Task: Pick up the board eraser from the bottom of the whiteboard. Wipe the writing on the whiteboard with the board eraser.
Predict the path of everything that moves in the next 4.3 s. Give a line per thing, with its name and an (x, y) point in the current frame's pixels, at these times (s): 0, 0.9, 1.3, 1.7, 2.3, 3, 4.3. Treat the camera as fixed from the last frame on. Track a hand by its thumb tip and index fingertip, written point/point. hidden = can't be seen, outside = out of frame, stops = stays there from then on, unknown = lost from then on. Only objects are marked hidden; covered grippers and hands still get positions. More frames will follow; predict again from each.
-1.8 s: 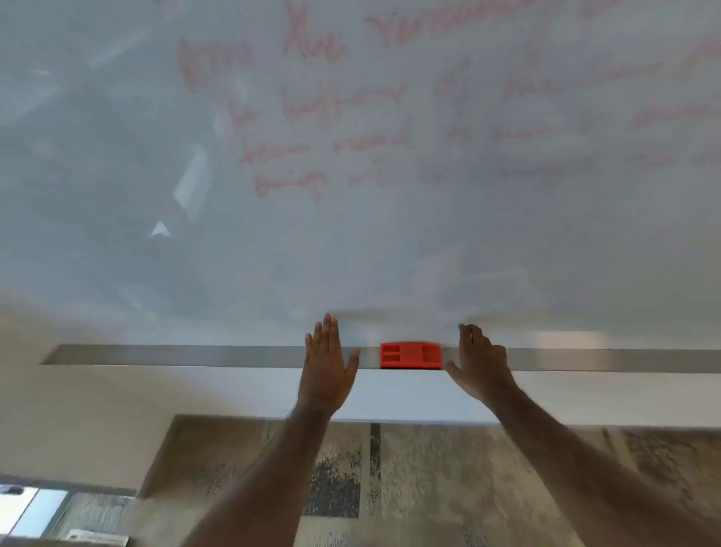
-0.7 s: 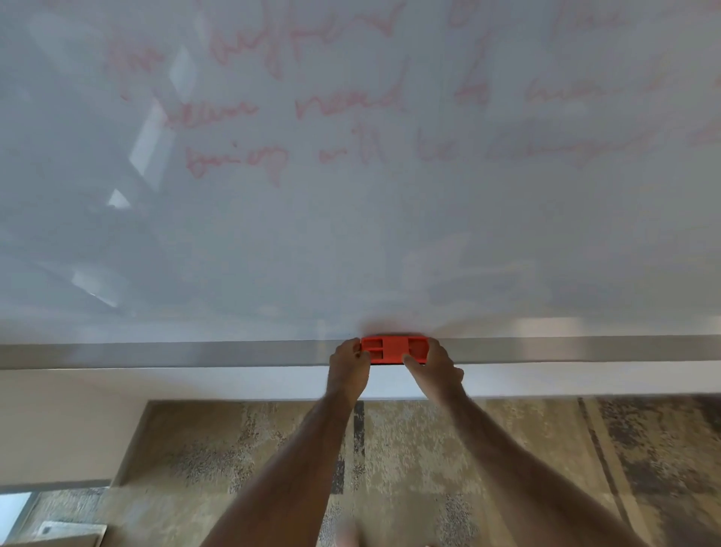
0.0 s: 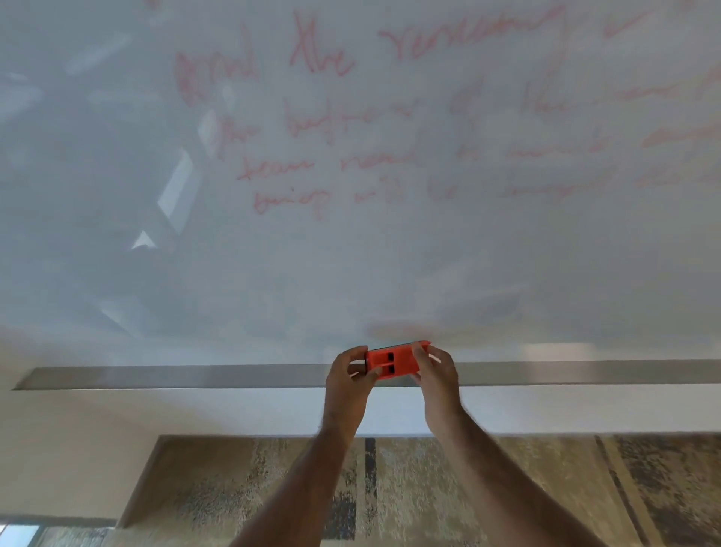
red board eraser: (399, 360) (380, 281) (345, 139) outside hidden hidden outside
left hand: (379, 366)/(365, 347) (305, 294)/(282, 258) (176, 114)/(153, 77) outside outside outside outside
right hand: (413, 346)/(423, 344) (384, 276)/(406, 262) (330, 143)/(401, 80) unknown

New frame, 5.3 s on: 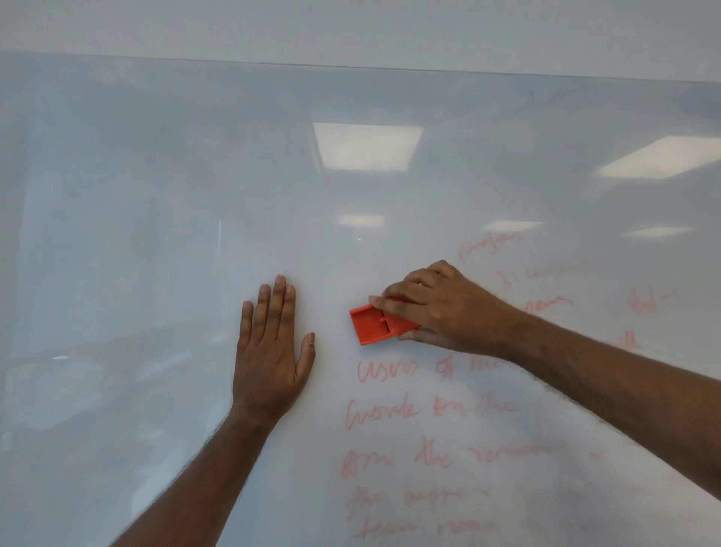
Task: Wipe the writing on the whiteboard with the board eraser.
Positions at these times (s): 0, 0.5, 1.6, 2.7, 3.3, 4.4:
red board eraser: (391, 319) (384, 246) (378, 270) (389, 281) (460, 290) (499, 274)
left hand: (303, 333)/(282, 286) (302, 334)/(282, 287) (301, 335)/(283, 288) (301, 339)/(281, 292) (299, 339)/(280, 293) (314, 346)/(284, 304)
right hand: (402, 332)/(378, 292) (388, 262)/(383, 216) (383, 287)/(372, 240) (393, 295)/(382, 249) (467, 301)/(446, 266) (505, 287)/(491, 245)

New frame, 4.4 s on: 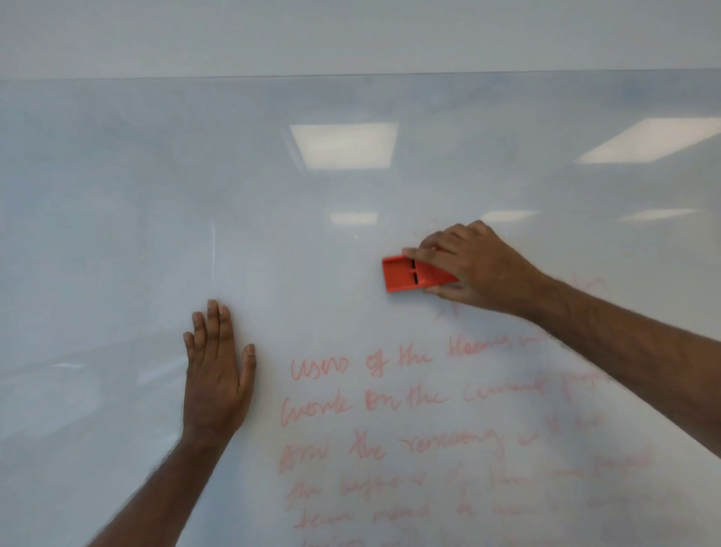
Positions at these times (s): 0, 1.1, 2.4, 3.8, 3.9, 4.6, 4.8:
red board eraser: (421, 271) (471, 254) (547, 198) (529, 238) (507, 235) (469, 324) (514, 274)
left hand: (248, 348)/(219, 309) (324, 296)/(300, 250) (354, 295)/(335, 249) (362, 300)/(336, 257) (361, 300)/(335, 255) (362, 306)/(336, 260) (362, 306)/(335, 260)
right hand: (427, 283)/(412, 243) (472, 269)/(462, 225) (541, 216)/(553, 167) (527, 257)/(532, 209) (504, 255)/(511, 207) (479, 334)/(459, 298) (520, 290)/(512, 243)

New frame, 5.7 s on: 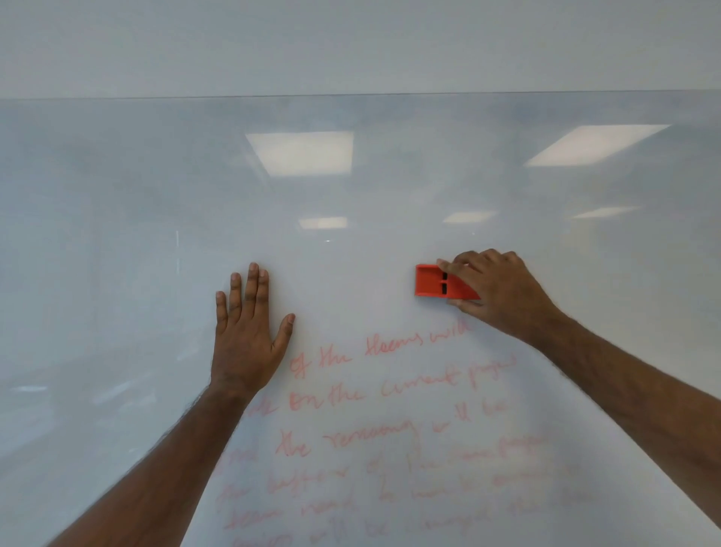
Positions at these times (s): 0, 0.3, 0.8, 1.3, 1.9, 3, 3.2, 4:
red board eraser: (448, 282) (470, 240) (470, 283) (489, 238) (472, 301) (471, 284) (444, 319) (407, 336)
left hand: (286, 316)/(258, 273) (290, 316)/(259, 275) (291, 319)/(260, 278) (292, 319)/(261, 278) (290, 322)/(260, 280) (291, 326)/(262, 283) stops
right hand: (454, 300)/(446, 260) (466, 259)/(476, 219) (473, 303)/(471, 259) (483, 256)/(498, 216) (478, 317)/(473, 275) (473, 302)/(469, 258) (449, 333)/(439, 294) (411, 349)/(398, 310)

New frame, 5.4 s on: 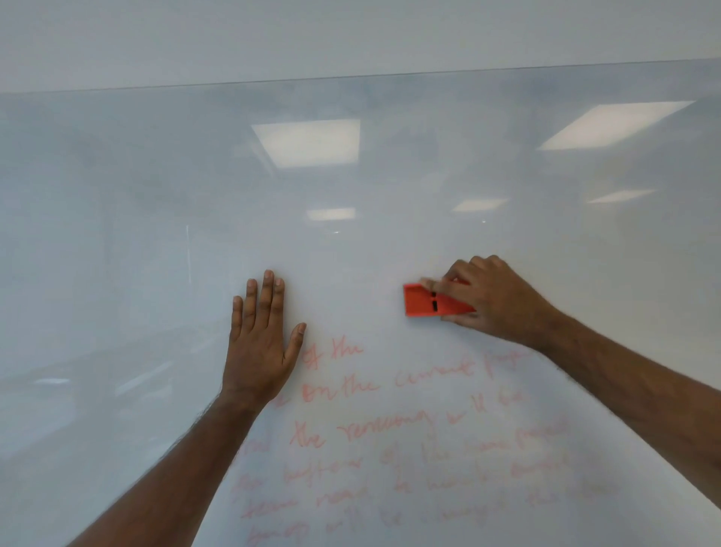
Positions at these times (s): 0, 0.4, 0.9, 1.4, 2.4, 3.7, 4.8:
red board eraser: (438, 299) (384, 322) (401, 299) (341, 313) (331, 351) (341, 312) (259, 347)
left hand: (296, 325)/(274, 281) (296, 325)/(274, 281) (273, 326)/(270, 284) (227, 306)/(219, 265) (211, 317)/(202, 275) (209, 323)/(200, 281) (202, 334)/(196, 292)
right hand: (445, 312)/(426, 271) (391, 336)/(371, 293) (408, 313)/(389, 272) (347, 329)/(332, 285) (343, 359)/(318, 326) (348, 327)/(332, 285) (268, 359)/(249, 318)

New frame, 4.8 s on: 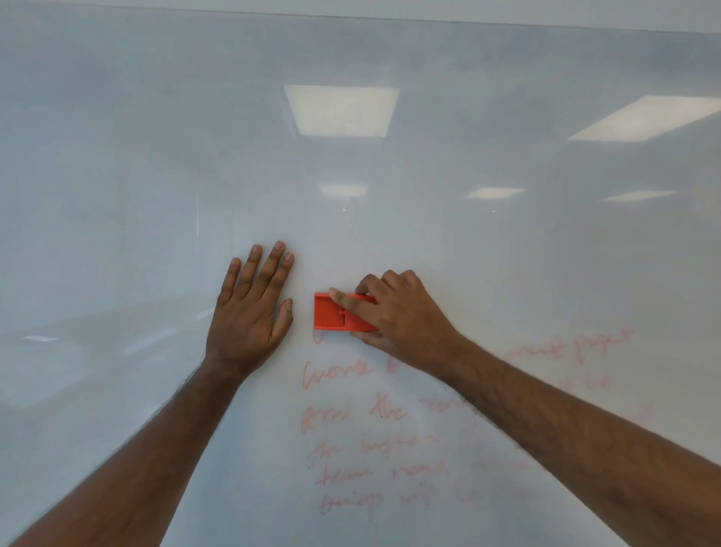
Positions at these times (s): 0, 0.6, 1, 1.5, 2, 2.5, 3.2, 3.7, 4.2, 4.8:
red board eraser: (348, 312) (356, 314) (314, 378) (366, 325) (365, 365) (434, 308) (435, 378) (451, 281) (465, 369) (491, 284)
left hand: (284, 295)/(281, 249) (280, 303)/(279, 258) (273, 301)/(278, 262) (272, 303)/(277, 264) (273, 308)/(276, 265) (273, 311)/(274, 268) (278, 317)/(272, 270) (313, 311)/(297, 262) (336, 305)/(319, 257) (372, 297)/(352, 249)
right hand: (355, 326)/(340, 281) (365, 325)/(344, 284) (324, 383)/(296, 356) (378, 331)/(351, 300) (377, 372)/(352, 343) (445, 319)/(422, 281) (445, 380)/(418, 361) (454, 295)/(441, 252) (474, 376)/(450, 351) (493, 300)/(484, 256)

